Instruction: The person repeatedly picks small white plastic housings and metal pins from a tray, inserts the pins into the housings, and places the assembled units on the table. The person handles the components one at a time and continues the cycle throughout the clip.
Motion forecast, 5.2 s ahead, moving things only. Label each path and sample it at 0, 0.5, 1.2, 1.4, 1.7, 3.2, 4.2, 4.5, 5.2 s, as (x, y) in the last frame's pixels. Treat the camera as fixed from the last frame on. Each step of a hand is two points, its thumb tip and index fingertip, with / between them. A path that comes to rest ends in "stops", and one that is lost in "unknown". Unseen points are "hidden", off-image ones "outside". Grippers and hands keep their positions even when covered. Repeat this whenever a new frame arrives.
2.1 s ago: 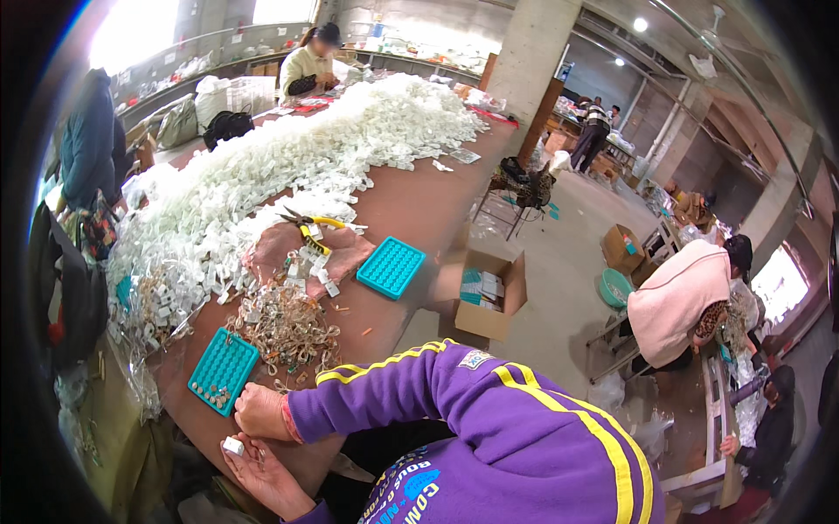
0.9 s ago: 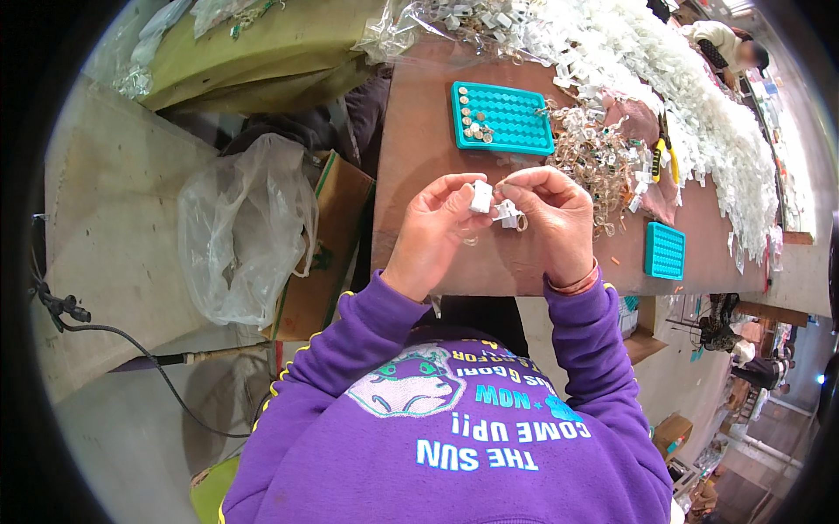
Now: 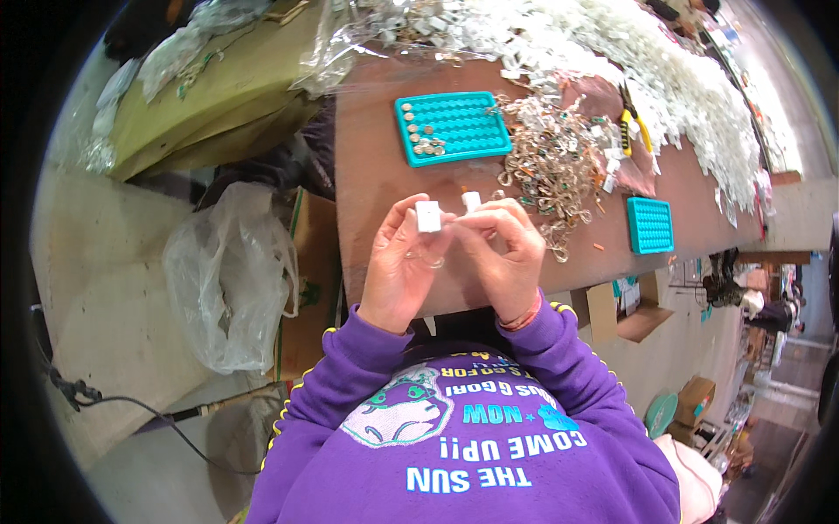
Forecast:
white plastic battery housing with wire: (427, 216) (415, 211) (423, 210) (420, 211) (426, 209) (454, 226) (456, 228) stops
open white plastic housing: hidden (462, 225) (431, 202) stops
white housing with looped wire: (472, 200) (469, 202) (480, 189) (484, 201) hidden hidden (467, 217) stops
left hand: (407, 216)/(421, 193) (390, 210)/(406, 193) (398, 210)/(415, 193) (395, 210)/(412, 192) (399, 210)/(415, 192) (435, 218)/(452, 201) (439, 221)/(454, 208) stops
right hand: (457, 230)/(463, 223) (467, 228)/(464, 206) (481, 195)/(484, 175) (479, 200)/(486, 182) (483, 186)/(491, 185) (476, 225)/(469, 219) (497, 228)/(502, 220) (482, 235)/(480, 223) (539, 219)/(536, 212)

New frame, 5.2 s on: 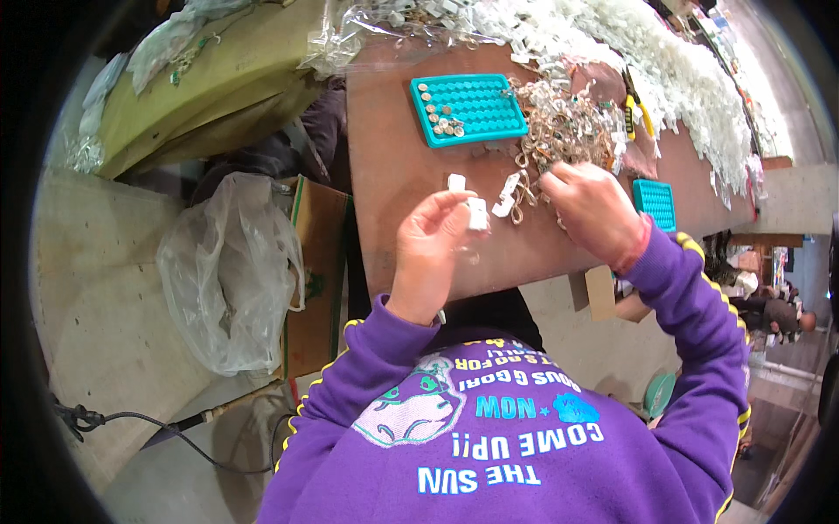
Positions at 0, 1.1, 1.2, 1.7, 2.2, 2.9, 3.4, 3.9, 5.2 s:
white plastic battery housing with wire: (477, 215) (471, 208) (472, 207) (454, 198) (475, 211) (488, 218) (481, 211) (480, 215) hidden
left hand: (462, 205)/(473, 194) (457, 202)/(467, 190) (451, 202)/(463, 188) (428, 192)/(447, 179) (456, 202)/(472, 190) (469, 206)/(488, 197) (462, 201)/(482, 192) (465, 208)/(481, 199) (511, 45)/(515, 43)
right hand: (557, 200)/(555, 193) (530, 205)/(530, 193) (530, 200)/(524, 184) (485, 222)/(490, 211) (506, 209)/(515, 200) (505, 222)/(511, 207) (499, 213)/(504, 204) (486, 235)/(494, 210) (577, 239)/(579, 237)

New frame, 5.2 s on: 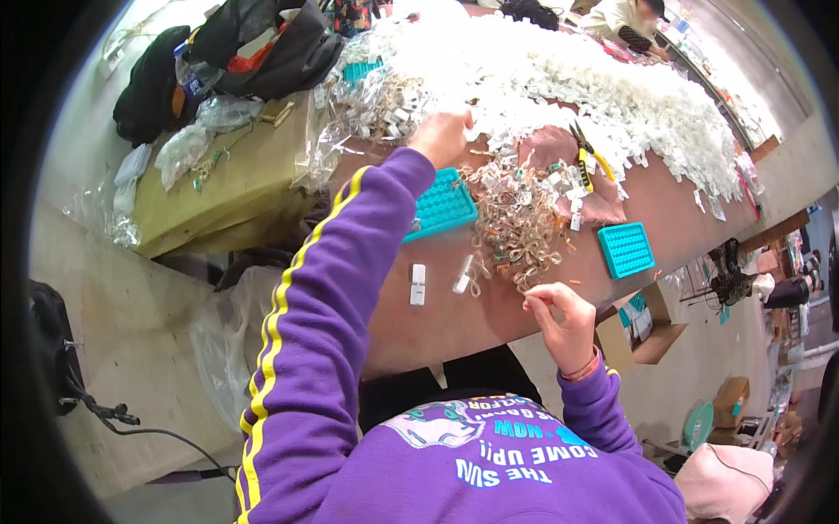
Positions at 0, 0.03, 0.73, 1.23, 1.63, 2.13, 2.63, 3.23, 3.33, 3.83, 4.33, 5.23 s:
white hinged plastic housing: (471, 128) (469, 129) (380, 254) (399, 270) (406, 279) (410, 280) (400, 281) (398, 280) (396, 279) (402, 279) (413, 288) (427, 270)
coiled LED wire string: hidden hidden (488, 140) (446, 272) (466, 325) (465, 334) (471, 328) (473, 319) (474, 317) (454, 294) (457, 304) (462, 322)
left hand: (462, 135)/(467, 131) (459, 130)/(465, 122) (400, 255)/(406, 244) (425, 262)/(439, 252) (429, 276)/(442, 272) (433, 280)/(451, 275) (425, 279)/(443, 269) (426, 276)/(438, 267) (425, 274)/(437, 265) (431, 275)/(438, 264) (433, 278)/(430, 272) (437, 294)/(425, 278)
right hand: (531, 300)/(532, 297) (528, 297)/(529, 293) (479, 147)/(468, 143) (449, 270)/(428, 233) (458, 284)/(445, 272) (456, 305)/(448, 279) (468, 283)/(458, 269) (465, 304)/(461, 306) (469, 299)/(461, 302) (468, 335)/(459, 320) (454, 285)/(451, 271) (449, 291)/(445, 288)

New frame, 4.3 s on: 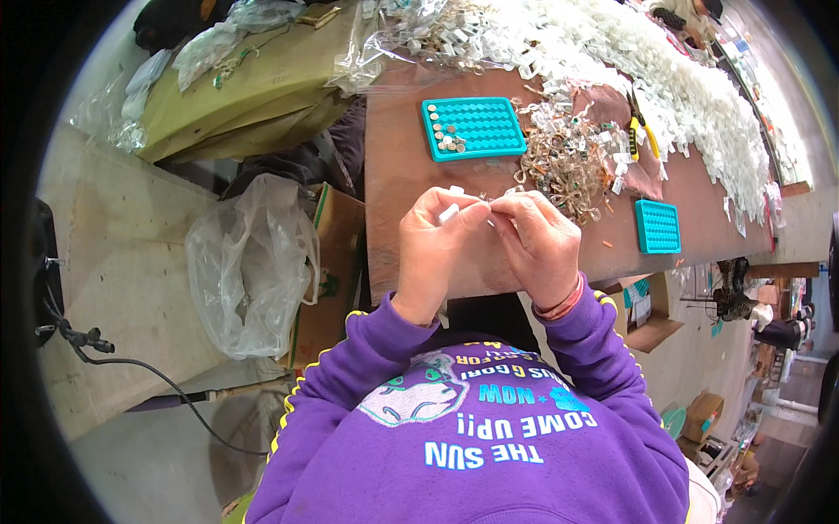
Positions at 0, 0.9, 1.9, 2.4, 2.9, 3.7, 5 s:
white hinged plastic housing: (450, 211) (470, 193) (464, 200) (462, 190) (433, 160) (434, 159) (453, 165)
coiled LED wire string: (495, 237) (497, 258) (486, 252) hidden hidden hidden hidden
left hand: (475, 204)/(471, 197) (476, 221)/(464, 202) (462, 219)/(454, 211) (454, 201)/(456, 198) (423, 170)/(427, 165) (421, 167)/(428, 157) (436, 173)/(445, 169)
right hand: (496, 216)/(498, 199) (490, 221)/(484, 217) (484, 242)/(486, 237) (470, 233)/(467, 226) (462, 138)/(469, 134) (473, 142)/(467, 134) (466, 187)/(446, 170)

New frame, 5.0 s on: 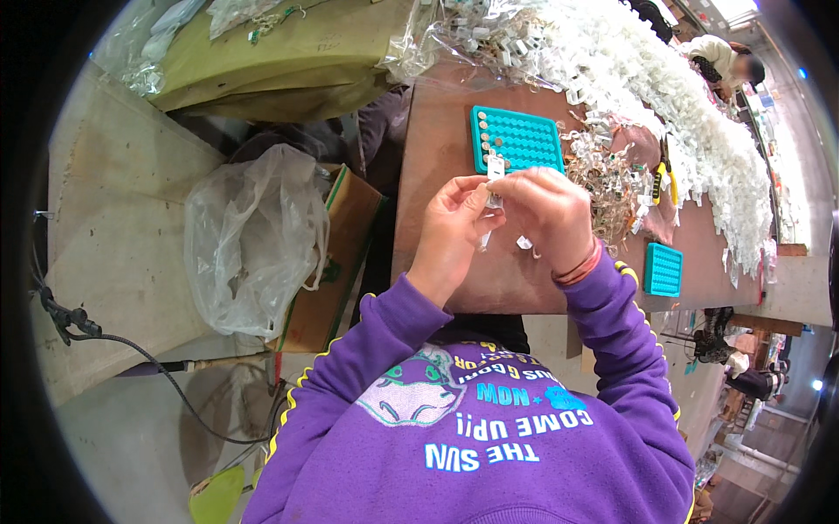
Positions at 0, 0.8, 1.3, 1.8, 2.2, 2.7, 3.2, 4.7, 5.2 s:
white hinged plastic housing: (496, 179) (487, 173) (494, 182) (485, 177) (520, 207) (507, 228) (515, 231) (482, 227) (481, 227)
coiled LED wire string: hidden hidden hidden hidden hidden (494, 276) hidden (471, 266) (475, 272)
left hand: (478, 185)/(485, 181) (473, 179)/(479, 174) (481, 187)/(485, 181) (471, 184)/(478, 177) (499, 207)/(514, 194) (490, 206)/(519, 199) (506, 228)/(514, 218) (465, 224)/(474, 208) (461, 225)/(471, 207)
right hand: (508, 206)/(494, 186) (511, 166)/(510, 160) (501, 190)/(504, 180) (500, 203)/(494, 184) (530, 189)/(519, 177) (514, 240)/(513, 214) (516, 245)/(520, 220) (546, 216)/(546, 216) (541, 202)/(542, 206)

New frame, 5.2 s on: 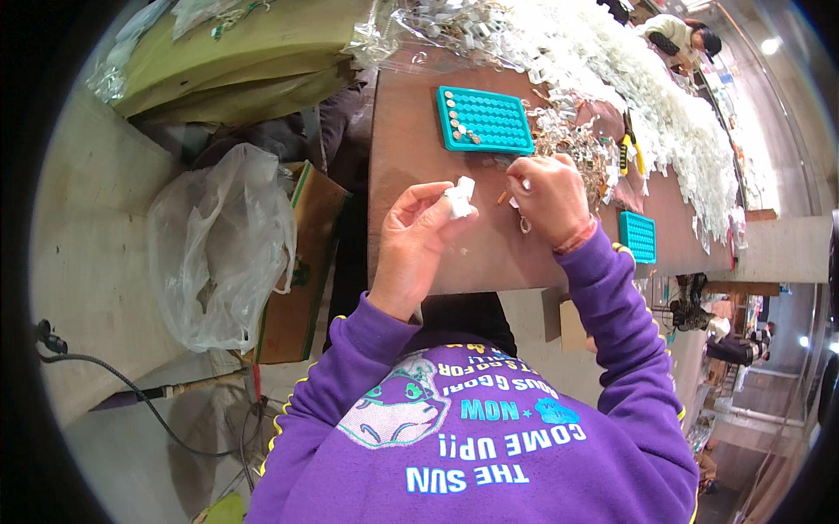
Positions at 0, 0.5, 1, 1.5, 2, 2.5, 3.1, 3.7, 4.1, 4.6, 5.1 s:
white hinged plastic housing: (458, 202) (447, 201) (434, 201) (455, 205) (482, 210) (487, 213) (488, 213) (480, 218) (499, 242) hidden hidden
left hand: (437, 201)/(446, 182) (430, 200)/(438, 183) (417, 196)/(424, 186) (437, 200)/(448, 188) (462, 203)/(476, 191) (473, 206)/(487, 197) (473, 205)/(487, 197) (466, 210)/(480, 202) (490, 234)/(496, 224) (519, 76)/(524, 70) (510, 93)/(512, 91)
right hand: (514, 177)/(514, 181) (512, 194)/(517, 196) (500, 179)/(504, 181) (487, 219)/(486, 206) (510, 204)/(511, 198) (505, 214)/(508, 206) (505, 214)/(509, 208) (484, 233)/(494, 216) (526, 215)/(532, 200) (545, 253)/(548, 246) (541, 264)/(542, 257)

